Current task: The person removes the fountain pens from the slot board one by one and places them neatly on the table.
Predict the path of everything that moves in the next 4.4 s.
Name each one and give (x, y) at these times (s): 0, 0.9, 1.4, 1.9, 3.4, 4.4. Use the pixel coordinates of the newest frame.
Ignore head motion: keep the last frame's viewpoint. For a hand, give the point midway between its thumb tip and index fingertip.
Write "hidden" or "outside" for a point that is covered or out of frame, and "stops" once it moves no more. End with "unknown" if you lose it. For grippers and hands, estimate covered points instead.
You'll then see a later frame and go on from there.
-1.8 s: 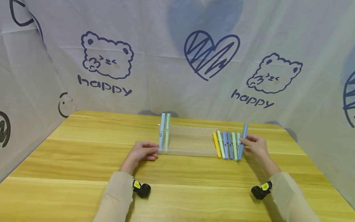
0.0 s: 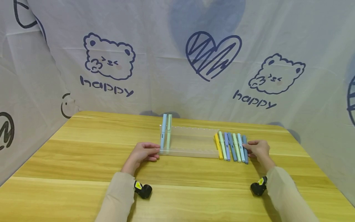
right hand: (241, 142) (240, 135) (230, 132) (219, 130) (179, 134) (168, 134)

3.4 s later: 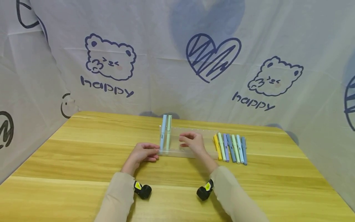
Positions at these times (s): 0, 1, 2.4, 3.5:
pale green fountain pen: (169, 133) (169, 132) (171, 133) (182, 132)
right hand: (179, 135) (168, 135) (169, 135) (180, 130)

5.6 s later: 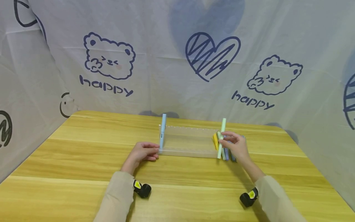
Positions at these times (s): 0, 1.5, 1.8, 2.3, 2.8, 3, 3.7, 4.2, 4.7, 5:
pale green fountain pen: (222, 138) (250, 144) (250, 147) (249, 149) stops
right hand: (217, 136) (244, 139) (244, 143) (243, 144) (244, 144) (245, 143) (238, 136) (226, 134) (217, 134) (210, 134)

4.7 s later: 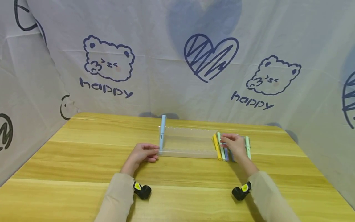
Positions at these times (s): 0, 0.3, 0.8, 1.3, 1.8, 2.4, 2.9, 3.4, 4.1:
right hand: (217, 135) (210, 134) (198, 134) (183, 136) (168, 136) (161, 136) (160, 136) (161, 137) (165, 131)

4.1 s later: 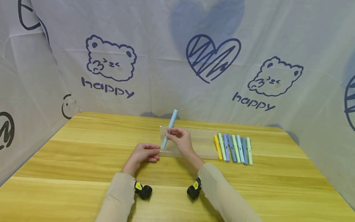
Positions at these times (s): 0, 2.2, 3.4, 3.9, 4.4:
light blue fountain pen: (170, 129) (211, 136) (248, 136) (256, 142) (255, 150)
right hand: (166, 131) (207, 136) (242, 134) (248, 139) (249, 147)

